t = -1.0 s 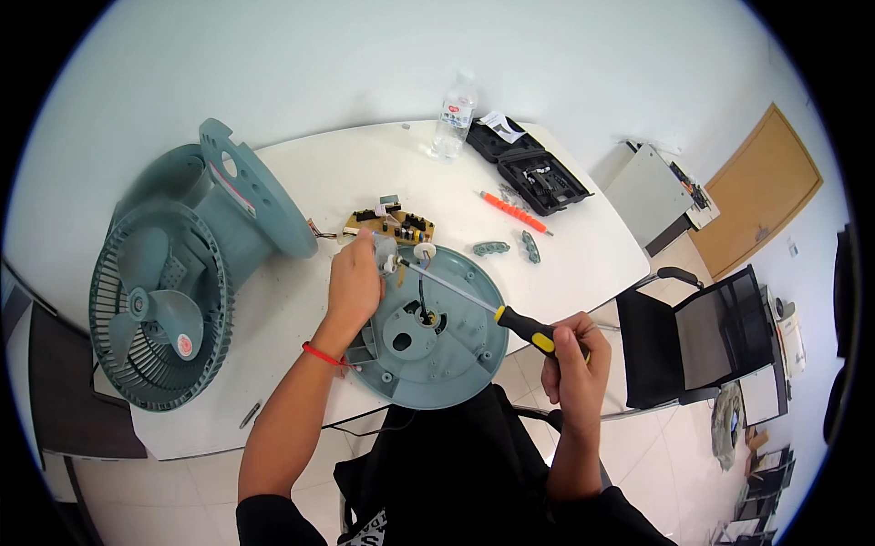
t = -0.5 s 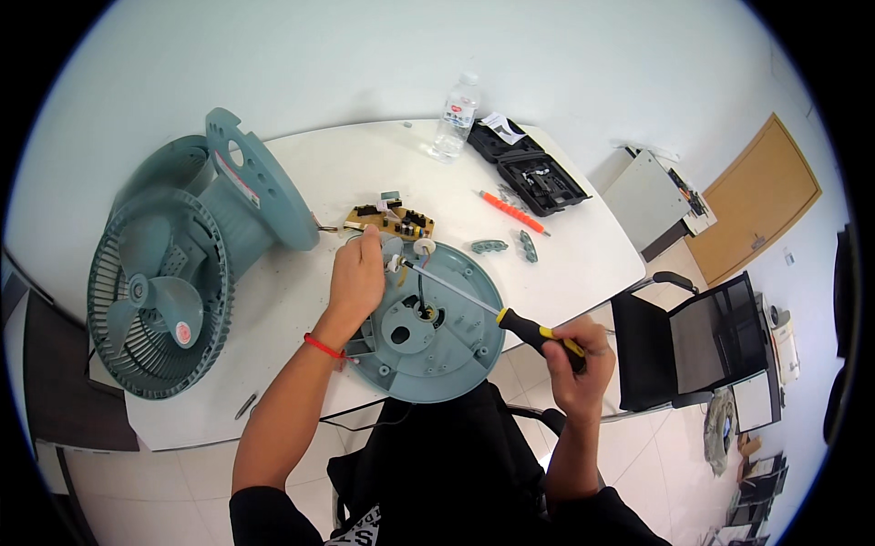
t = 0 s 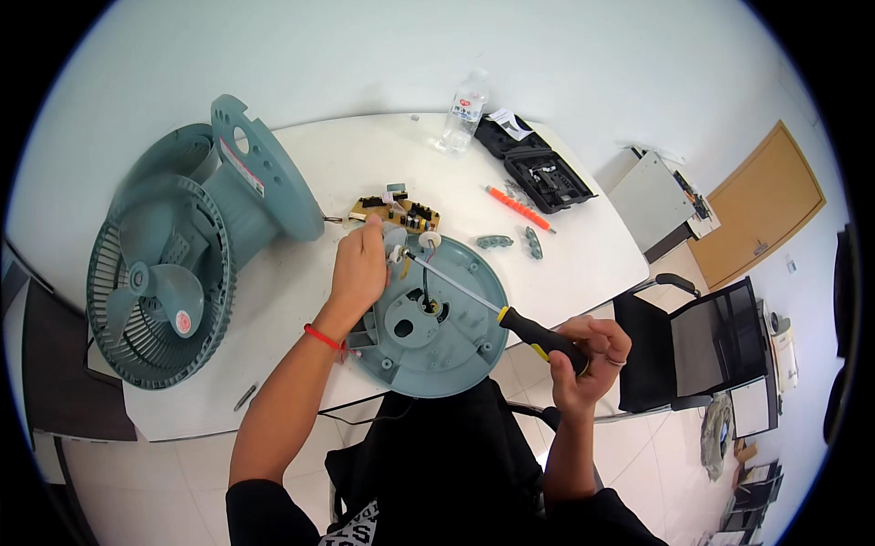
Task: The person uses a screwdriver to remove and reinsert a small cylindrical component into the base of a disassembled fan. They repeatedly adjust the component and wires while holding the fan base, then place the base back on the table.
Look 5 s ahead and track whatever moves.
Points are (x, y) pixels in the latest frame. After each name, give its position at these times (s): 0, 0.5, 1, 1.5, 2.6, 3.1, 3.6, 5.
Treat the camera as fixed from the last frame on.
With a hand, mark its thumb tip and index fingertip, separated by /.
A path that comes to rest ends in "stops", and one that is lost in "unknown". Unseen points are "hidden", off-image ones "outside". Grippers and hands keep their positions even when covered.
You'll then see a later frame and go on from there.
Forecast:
black and yellow screwdriver: (506, 317) (494, 300) (508, 304) stops
right hand: (552, 347)/(590, 317) (536, 342)/(561, 320) (572, 331)/(573, 313) (559, 342)/(565, 324) (555, 339)/(580, 309) (546, 335)/(578, 298) (552, 344)/(584, 298) (552, 336)/(573, 298)

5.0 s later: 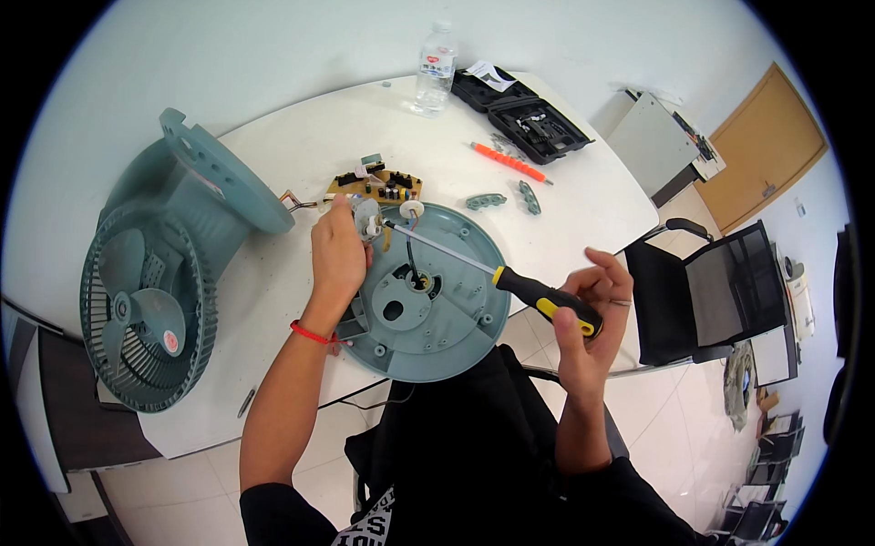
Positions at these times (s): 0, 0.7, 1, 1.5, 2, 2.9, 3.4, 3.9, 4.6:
black and yellow screwdriver: (499, 277) (498, 280) (500, 280) (537, 283) (518, 305) (556, 282) (589, 305) (605, 322) (517, 259)
left hand: (337, 195)/(363, 234) (339, 193)/(371, 228) (338, 193)/(369, 228) (344, 189)/(373, 227) (340, 191)/(378, 222) (348, 193)/(377, 231) (345, 193)/(365, 237) (348, 190)/(370, 232) (348, 185)/(379, 225)
right hand: (556, 305)/(578, 258) (555, 294)/(541, 284) (567, 293)/(539, 287) (555, 330)/(530, 318) (554, 334)/(543, 315) (588, 312)/(585, 285) (622, 328)/(617, 304) (631, 344)/(628, 320) (567, 286)/(537, 272)

